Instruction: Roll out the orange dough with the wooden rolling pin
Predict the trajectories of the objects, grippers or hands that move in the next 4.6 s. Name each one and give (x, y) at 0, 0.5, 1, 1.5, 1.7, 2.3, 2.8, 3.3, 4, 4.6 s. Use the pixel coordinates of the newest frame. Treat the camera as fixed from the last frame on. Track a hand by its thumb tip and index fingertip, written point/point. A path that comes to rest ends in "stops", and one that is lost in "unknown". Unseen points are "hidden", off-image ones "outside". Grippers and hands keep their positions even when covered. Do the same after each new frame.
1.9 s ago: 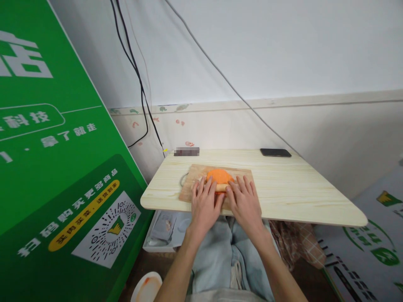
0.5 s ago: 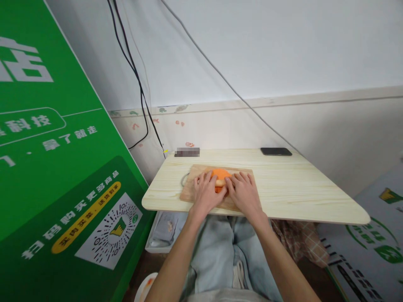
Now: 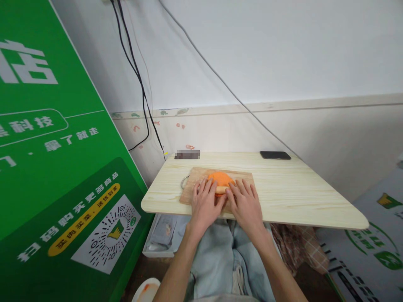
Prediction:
wooden rolling pin: (221, 190) (221, 175) (222, 177) (222, 174) (222, 175) (221, 167) (230, 159) (226, 162) stops
left hand: (223, 194)/(219, 182) (219, 165)/(217, 157) (216, 172)/(215, 162) (217, 163)/(218, 157) (218, 163)/(219, 160) (197, 162)/(197, 157) (225, 195)/(226, 175) (226, 201)/(226, 176) stops
right hand: (229, 190)/(229, 183) (227, 166)/(229, 162) (228, 173)/(229, 166) (226, 165)/(226, 165) (227, 170)/(224, 167) (234, 172)/(232, 169) (237, 167)/(237, 165) (234, 169)/(233, 167) stops

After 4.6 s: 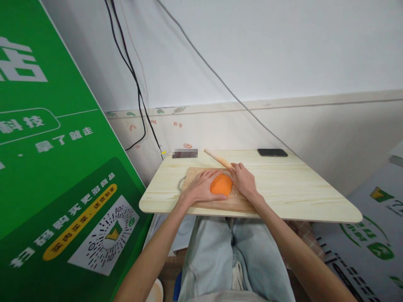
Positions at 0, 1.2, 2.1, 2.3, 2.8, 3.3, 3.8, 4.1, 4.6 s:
wooden rolling pin: (222, 162) (224, 165) (220, 169) (220, 169) (220, 170) (224, 168) (223, 170) stops
left hand: (225, 197)/(223, 172) (220, 191)/(222, 178) (222, 191)/(224, 180) stops
right hand: (231, 168)/(230, 165) (231, 170)/(230, 166) (230, 173)/(226, 169) (230, 173)/(226, 169) (229, 173)/(226, 171) (232, 174)/(230, 170) (230, 174)/(227, 172) stops

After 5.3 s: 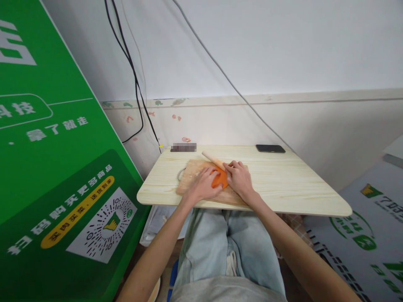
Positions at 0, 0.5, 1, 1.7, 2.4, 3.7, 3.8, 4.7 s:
left hand: (220, 184)/(222, 177) (223, 187)/(219, 170) (223, 187)/(217, 167) (223, 189)/(221, 175) stops
right hand: (228, 170)/(222, 166) (230, 167)/(229, 161) (231, 167)/(230, 161) (232, 168)/(227, 162) (231, 169)/(226, 163) (230, 169)/(224, 164) stops

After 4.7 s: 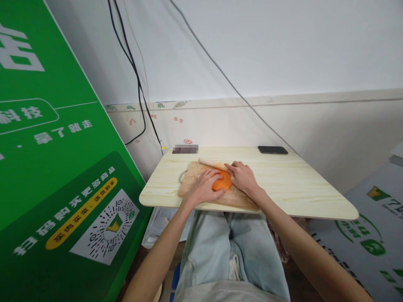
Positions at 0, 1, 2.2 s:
wooden rolling pin: (219, 166) (219, 167) (226, 161)
left hand: (223, 188)/(225, 178) (201, 174)/(205, 166) (221, 184)/(218, 171)

